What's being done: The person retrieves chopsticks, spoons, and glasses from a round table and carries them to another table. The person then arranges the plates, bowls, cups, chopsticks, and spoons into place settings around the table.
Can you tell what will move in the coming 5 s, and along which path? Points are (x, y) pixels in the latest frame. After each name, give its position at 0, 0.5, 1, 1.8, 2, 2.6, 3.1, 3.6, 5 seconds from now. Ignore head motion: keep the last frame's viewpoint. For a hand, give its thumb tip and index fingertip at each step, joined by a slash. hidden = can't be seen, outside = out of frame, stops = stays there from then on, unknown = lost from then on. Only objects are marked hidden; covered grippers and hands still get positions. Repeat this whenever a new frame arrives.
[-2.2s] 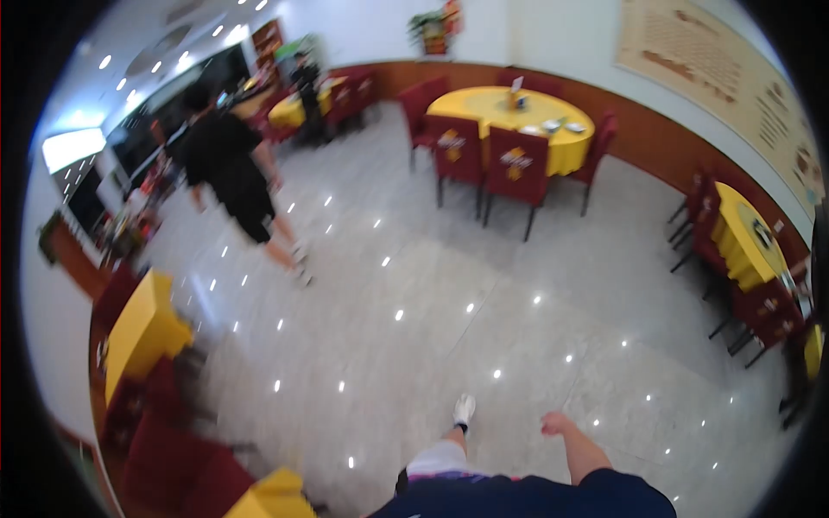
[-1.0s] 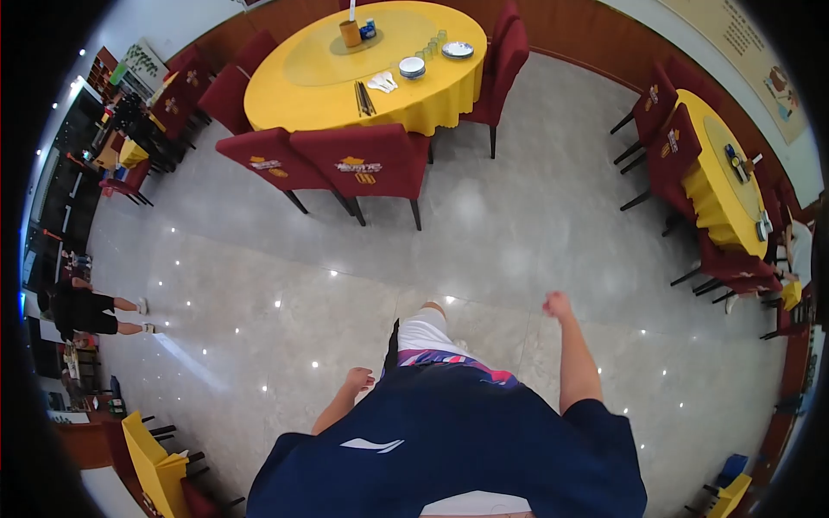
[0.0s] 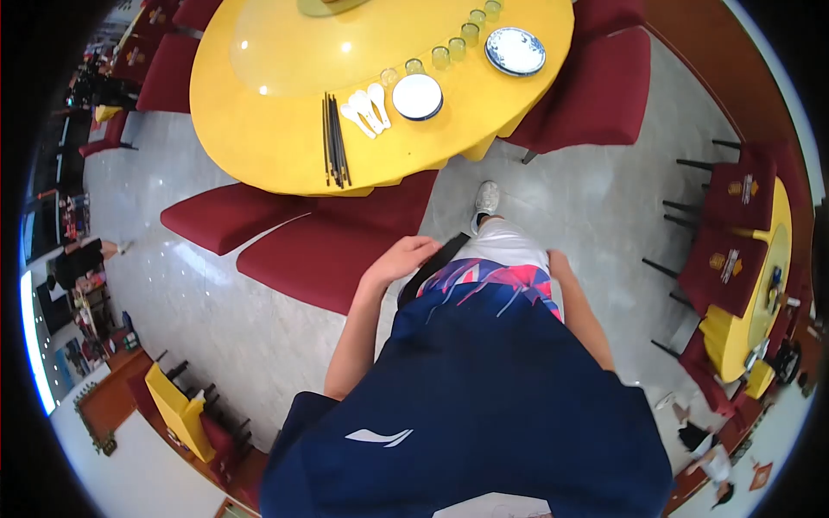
clear drinking glass: (390, 78) (390, 78) (391, 73) (450, 75) (470, 84) (469, 86) (467, 77) (467, 77) (478, 83)
green-tinted drinking glass: (414, 67) (414, 67) (411, 55) (477, 74) (480, 62) stops
green-tinted drinking glass: (457, 48) (457, 48) (457, 48) (457, 48) (457, 48) (456, 46) (502, 42) (474, 43) (457, 63)
left hand: (435, 246)/(441, 252) (369, 121)/(373, 122) (394, 67)/(381, 71) (457, 78)/(436, 61) (478, 88)/(461, 71) (474, 91)/(460, 72) (455, 41)/(435, 38) (439, 46)/(435, 50) (458, 54)/(442, 56)
right hand: (540, 256)/(542, 252) (434, 55)/(421, 47) (419, 57)/(412, 46) (481, 84)/(477, 66) (491, 73)/(481, 53) (465, 40)/(452, 37) (504, 24)/(499, 24) (473, 40)/(476, 29) (489, 75)/(491, 72)

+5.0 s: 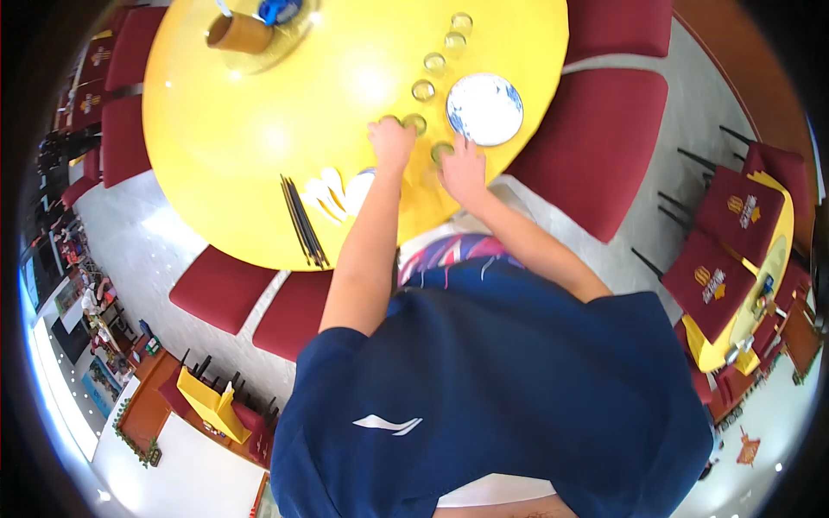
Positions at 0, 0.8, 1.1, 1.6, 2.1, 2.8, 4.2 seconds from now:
clear drinking glass: (434, 177) (458, 198) (490, 284) (473, 393) (431, 441) (390, 482) (344, 479)
green-tinted drinking glass: (442, 154) (438, 189) (462, 291) (460, 399) (432, 444) (397, 482) (342, 479)
green-tinted drinking glass: (390, 124) (402, 257) (432, 354) (455, 420) (447, 455) (412, 478) (352, 479)
green-tinted drinking glass: (414, 126) (411, 248) (428, 334) (452, 406) (437, 450) (407, 478) (351, 479)
left hand: (411, 128)/(394, 128) (402, 252)/(401, 248) (441, 352)/(439, 347) (463, 423)/(459, 419) (446, 458)/(445, 455) (408, 482)/(408, 480) (351, 480)/(352, 481)
right hand: (447, 167)/(449, 160) (454, 197)/(447, 195) (484, 288)/(474, 290) (470, 399)/(468, 397) (431, 442)/(435, 439) (390, 482)/(394, 480) (343, 478)/(342, 478)

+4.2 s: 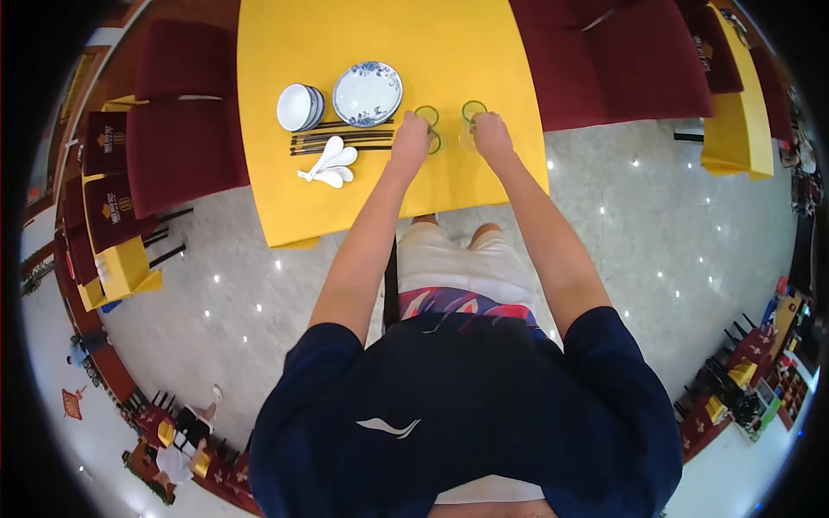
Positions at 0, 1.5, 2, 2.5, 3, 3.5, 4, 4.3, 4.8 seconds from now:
clear drinking glass: (469, 137) (470, 118) stops
green-tinted drinking glass: (431, 141) (447, 124) stops
green-tinted drinking glass: (426, 117) (441, 107) stops
left hand: (432, 138)/(426, 132) (276, 362)/(279, 358) (201, 309)/(214, 319) (191, 232)/(195, 244) (197, 151)/(198, 162) (274, 89)/(275, 97) (344, 68)/(334, 75) (354, 75)/(347, 76) (356, 75)/(352, 81)
right hand: (474, 129)/(476, 125) (374, 271)/(368, 257) (290, 227)/(296, 237) (297, 265)/(298, 271) (288, 278)/(292, 278) (307, 261)/(305, 258) (340, 171)/(347, 176) (384, 126)/(383, 143) (377, 111)/(375, 127)

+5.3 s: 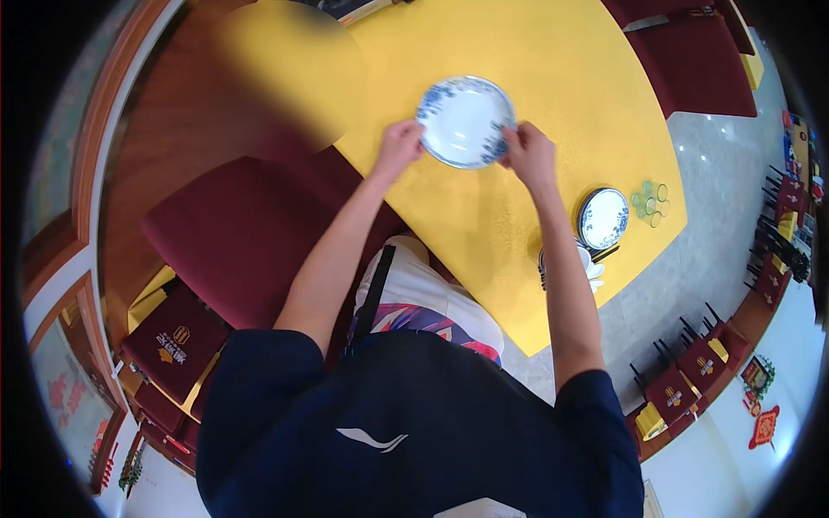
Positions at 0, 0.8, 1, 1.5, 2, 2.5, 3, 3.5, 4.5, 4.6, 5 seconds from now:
blue-and-white floral plate: (465, 122) (400, 82) stops
blue-and-white floral plate: (604, 218) (604, 218) (604, 218) (604, 218) (606, 217) (543, 187) (511, 191) stops
small white bowl with blue rim: (570, 262) (570, 262) (570, 262) (570, 262) (570, 262) (570, 262) (570, 262) (573, 261) (403, 82) (403, 80) (416, 81)
left hand: (426, 125)/(426, 138) (360, 85)/(355, 96) (365, 99)/(358, 118) (578, 203)/(562, 208) (595, 210)/(580, 204) (522, 191)/(503, 199) (493, 208)/(476, 220) (564, 264)/(541, 261) (387, 71)/(375, 86) (387, 70)/(375, 84) (397, 68)/(388, 86)
right hand: (509, 128)/(515, 144) (431, 128)/(438, 128) (466, 220)/(459, 225) (628, 246)/(629, 249) (616, 234)/(620, 239) (577, 203)/(582, 202) (544, 196)/(552, 195) (592, 266)/(594, 265) (434, 81)/(443, 80) (433, 80)/(443, 78) (442, 86)/(456, 82)

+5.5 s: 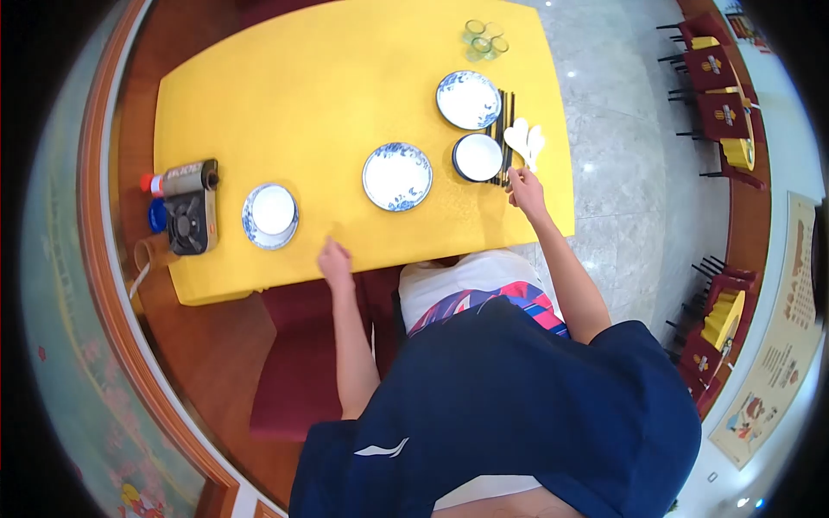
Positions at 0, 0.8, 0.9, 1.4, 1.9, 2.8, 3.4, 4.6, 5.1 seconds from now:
green-tinted drinking glass: (497, 47) (497, 47) (497, 47) (497, 47) (497, 47) (497, 47) (502, 45) (419, 222) (440, 198)
green-tinted drinking glass: (479, 48) (479, 48) (479, 48) (479, 48) (479, 48) (479, 48) (485, 46) (370, 204) (265, 206)
small white bowl with blue rim: (478, 157) (476, 160) (476, 158) (442, 175) (408, 166) (403, 160) stops
left hand: (327, 237)/(342, 251) (471, 175)/(464, 191) (469, 176)/(465, 191) (431, 192)/(434, 205) (396, 179)/(401, 192) (391, 228)/(402, 246) (386, 228)/(401, 246) (358, 200)/(361, 199) (272, 203)/(255, 201)
right hand: (504, 168)/(503, 177) (496, 156)/(502, 157) (496, 156)/(500, 155) (464, 175)/(470, 179) (426, 167)/(432, 171) (512, 148)/(514, 157) (498, 56)/(499, 41) (417, 224)/(410, 201) (450, 181)/(415, 185)

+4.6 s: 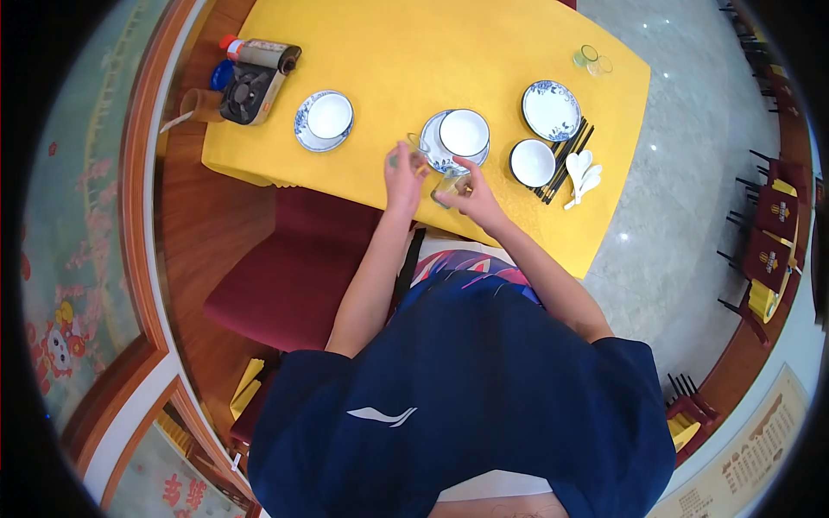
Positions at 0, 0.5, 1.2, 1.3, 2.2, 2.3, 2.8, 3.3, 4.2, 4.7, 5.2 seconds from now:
green-tinted drinking glass: (449, 190) (478, 179) (469, 133) stops
green-tinted drinking glass: (414, 154) (321, 112) (332, 111) stops
white ceramic soup spoon: (574, 170) (574, 170) (574, 170) (574, 170) (574, 170) (574, 170) (574, 171) (564, 164) (332, 118) (337, 117) (341, 122)
left hand: (406, 144)/(409, 145) (328, 111)/(314, 103) (340, 120)/(327, 104) (340, 119)/(325, 102) (345, 120)/(322, 101) (346, 121)/(322, 102) (360, 134)/(354, 123) (457, 192)/(456, 185) (333, 129)/(341, 135) (338, 126)/(332, 142) (339, 130)/(330, 148)
right hand: (447, 191)/(451, 168) (495, 167)/(463, 156) (468, 143)/(475, 116) (467, 140)/(470, 119) (565, 173)/(579, 167) (574, 186)/(587, 182) (573, 193)/(582, 190) (553, 185)/(554, 184) (567, 193)/(562, 196) (566, 204)/(574, 213) (573, 202)/(570, 214)

